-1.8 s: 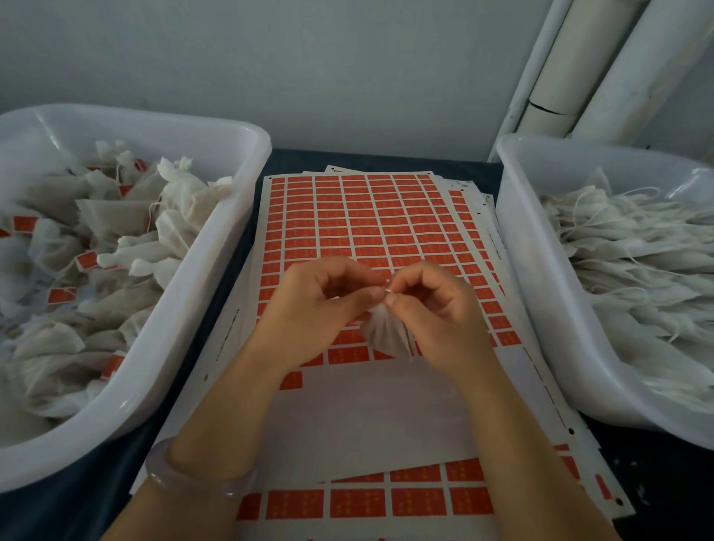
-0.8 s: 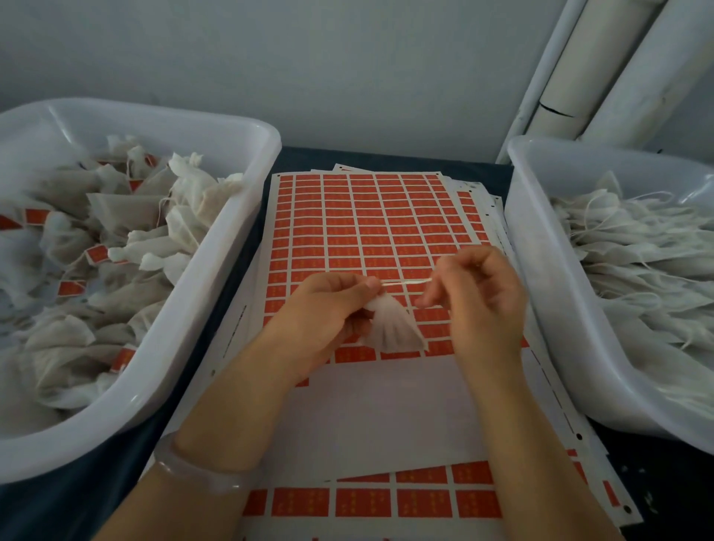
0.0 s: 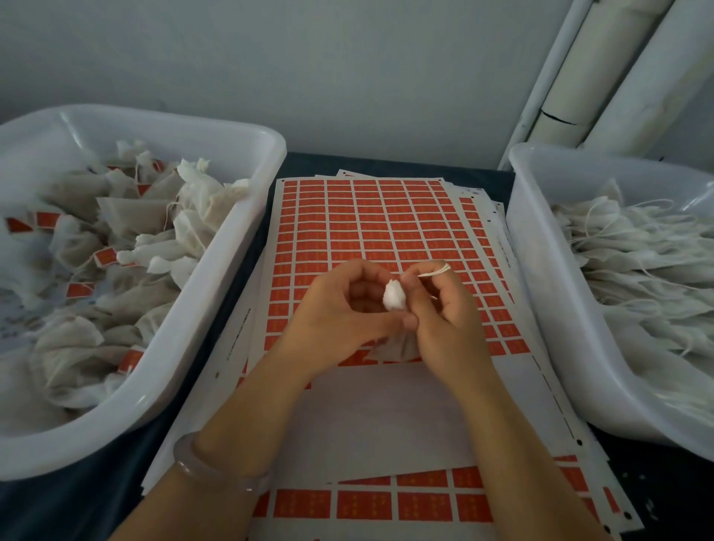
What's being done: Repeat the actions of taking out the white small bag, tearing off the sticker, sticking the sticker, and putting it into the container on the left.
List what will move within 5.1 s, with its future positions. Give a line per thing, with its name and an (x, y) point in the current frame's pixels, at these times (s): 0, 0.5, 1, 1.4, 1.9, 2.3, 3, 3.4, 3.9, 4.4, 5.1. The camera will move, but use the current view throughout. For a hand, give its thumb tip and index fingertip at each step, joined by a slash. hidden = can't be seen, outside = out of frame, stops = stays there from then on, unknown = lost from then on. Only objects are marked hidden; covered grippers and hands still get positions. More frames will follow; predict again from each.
white drawstring tea bag: (395, 329) (406, 345) (399, 344) (409, 342) (380, 340) (376, 348) (425, 299) (456, 303) stops
sheet of red stickers: (385, 277) (385, 277) (385, 277) (385, 277) (385, 277) (385, 277) (391, 291) stops
left hand: (415, 320)/(403, 286) (395, 316)/(399, 310) (386, 321)/(386, 316) (403, 307)/(406, 298) (384, 294)/(385, 317) (378, 306)/(379, 322) (371, 320)/(379, 289) (368, 313)/(380, 295) (358, 308)/(374, 286) (369, 314)/(378, 295) (362, 311)/(375, 287)
right hand: (399, 273)/(394, 279) (396, 284)/(392, 297) (391, 290)/(391, 314) (402, 281)/(400, 306) (407, 273)/(403, 291) (414, 274)/(410, 284) (423, 265)/(460, 238) (391, 286)/(363, 298) (380, 279)/(339, 300) (397, 278)/(355, 297) (389, 278)/(348, 300)

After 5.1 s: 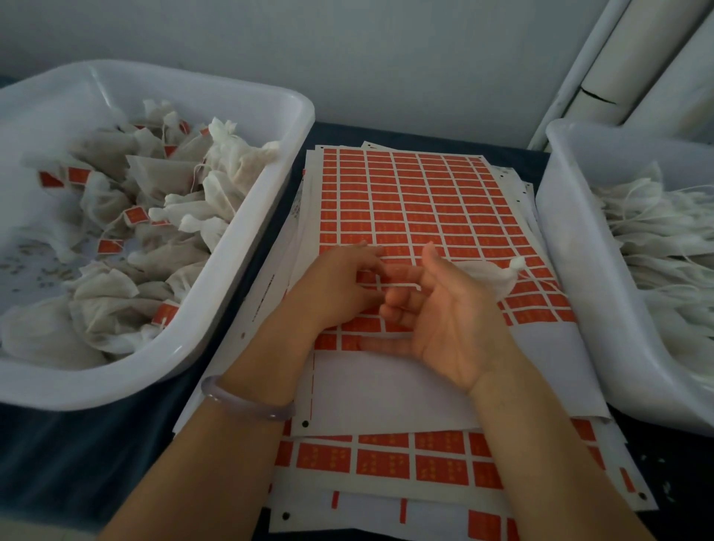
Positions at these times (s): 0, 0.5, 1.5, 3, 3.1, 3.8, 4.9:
red two-panel sticker: (339, 342) (339, 342) (339, 342) (339, 342) (339, 342) (335, 340) (500, 234)
left hand: (385, 283)/(399, 261) (387, 281)/(395, 263) (367, 247)/(387, 244) (375, 249)/(388, 246) (375, 249)/(386, 246) (374, 247)/(387, 245) (438, 228)/(443, 209)
right hand: (421, 248)/(375, 269) (368, 354)/(350, 329) (364, 341)/(351, 336) (356, 341)/(350, 343) (356, 337)/(355, 342) (352, 326)/(333, 312) (502, 228)/(525, 210)

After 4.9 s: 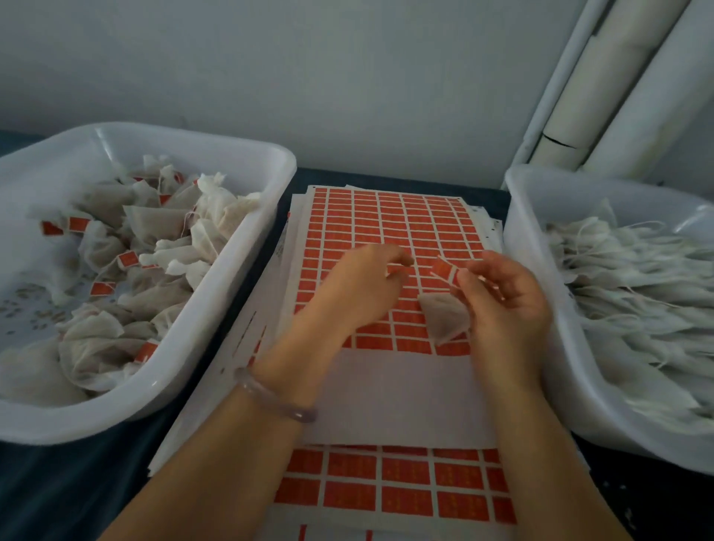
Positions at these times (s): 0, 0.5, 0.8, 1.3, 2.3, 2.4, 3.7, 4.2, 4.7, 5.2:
white drawstring tea bag: (444, 316) (423, 307) (381, 330) (361, 362) (355, 369) (355, 370) (355, 365) (354, 365) (358, 368) (303, 278)
red two-panel sticker: (450, 273) (453, 272) (430, 246) (366, 349) (390, 297) (389, 299) (387, 292) (387, 292) (386, 296) (277, 150)
left hand: (406, 266)/(411, 248) (434, 262)/(437, 256) (382, 277)/(364, 266) (368, 309)/(357, 298) (393, 325)/(407, 275) (393, 328)/(408, 276) (380, 289)/(372, 284) (384, 289)/(390, 279) (384, 293)/(387, 295) (259, 204)/(258, 169)
right hand: (459, 266)/(476, 251) (467, 270)/(488, 261) (441, 244)/(452, 239) (378, 339)/(381, 314) (397, 298)/(415, 274) (393, 297)/(416, 275) (390, 295)/(417, 270) (387, 294)/(422, 261) (384, 295)/(415, 267) (283, 236)/(287, 230)

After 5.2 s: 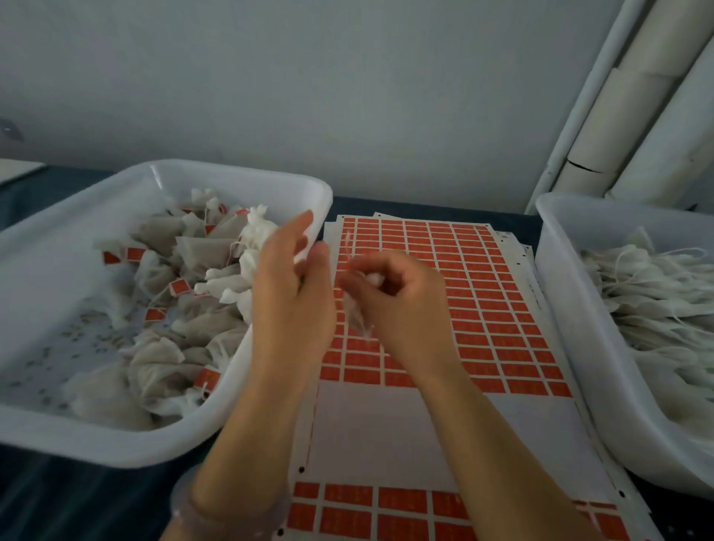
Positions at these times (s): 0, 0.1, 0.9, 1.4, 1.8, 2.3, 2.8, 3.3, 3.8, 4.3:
white drawstring tea bag: (358, 310) (307, 239) (273, 283) stops
white drawstring tea bag: hidden hidden hidden (634, 264) (632, 260) (641, 239) (421, 330) (432, 346) (444, 350) (405, 299)
red two-panel sticker: (334, 191) (308, 155) hidden hidden hidden hidden hidden hidden hidden hidden
left hand: (314, 239)/(313, 207) (272, 205)/(265, 175) (455, 182)/(486, 179) (613, 268)/(610, 252) (609, 261)/(607, 234) (630, 225)/(629, 230) (416, 286)/(422, 297) (435, 312)/(436, 314) (424, 304)/(415, 342) (421, 308)/(432, 308)
right hand: (334, 269)/(340, 263) (295, 196)/(301, 191) (458, 192)/(441, 198) (651, 258)/(646, 265) (650, 240)/(646, 247) (653, 205)/(662, 183) (424, 300)/(424, 301) (427, 313)/(431, 296) (446, 308)/(450, 305) (400, 330)/(400, 328)

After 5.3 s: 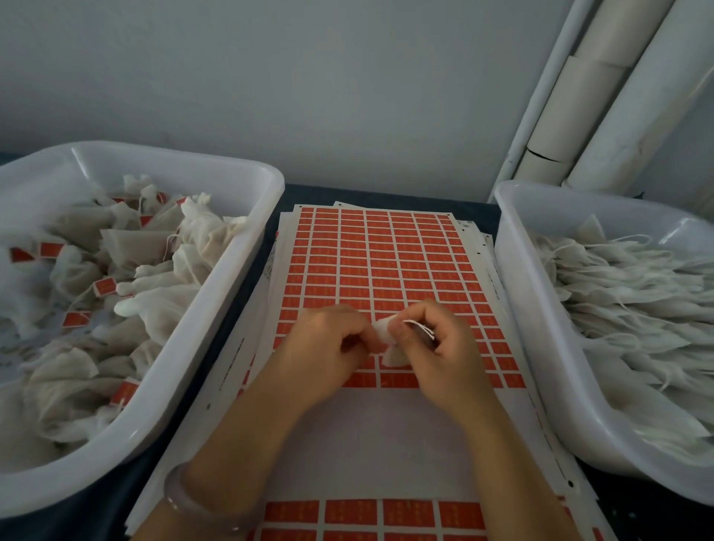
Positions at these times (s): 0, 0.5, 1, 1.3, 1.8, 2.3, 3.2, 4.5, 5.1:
white drawstring tea bag: (392, 340) (385, 323) (390, 365) (375, 375) (367, 383) (371, 382) (376, 370) (367, 384) (349, 381)
left hand: (373, 342)/(388, 350) (377, 318)/(385, 325) (383, 325)/(395, 335) (391, 331)/(393, 337) (383, 329)/(394, 337) (384, 339)/(393, 340) (373, 326)/(388, 314) (382, 332)/(394, 341) (381, 340)/(372, 362)
right hand: (386, 321)/(387, 328) (382, 324)/(384, 326) (385, 318)/(385, 325) (383, 322)/(368, 327) (377, 327)/(367, 334) (370, 345)/(369, 349) (377, 331)/(381, 338) (402, 309)/(403, 299) (414, 308)/(435, 290)

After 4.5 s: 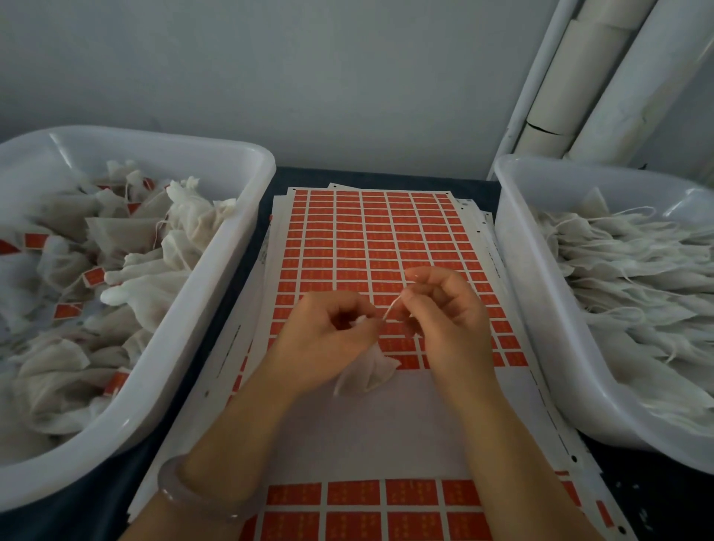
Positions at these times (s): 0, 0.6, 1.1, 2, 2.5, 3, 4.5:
white drawstring tea bag: (366, 366) (347, 363) (299, 353) (410, 337) (385, 328) (382, 322) (353, 358)
sheet of red stickers: (382, 288) (382, 288) (358, 297) (353, 296) (343, 293) (342, 293) (333, 284)
red sticker: (515, 358) (515, 358) (492, 343) (454, 319) (426, 311) (420, 320) (399, 299)
left hand: (380, 314)/(393, 322) (379, 321)/(370, 343) (320, 302)/(331, 327) (454, 331)/(445, 305) (436, 319)/(431, 297) (415, 310)/(415, 314) (372, 267)/(384, 273)
right hand: (400, 289)/(401, 278) (412, 288)/(434, 268) (444, 305)/(443, 294) (444, 343)/(426, 311) (429, 332)/(427, 314) (426, 347)/(418, 329) (401, 295)/(385, 283)

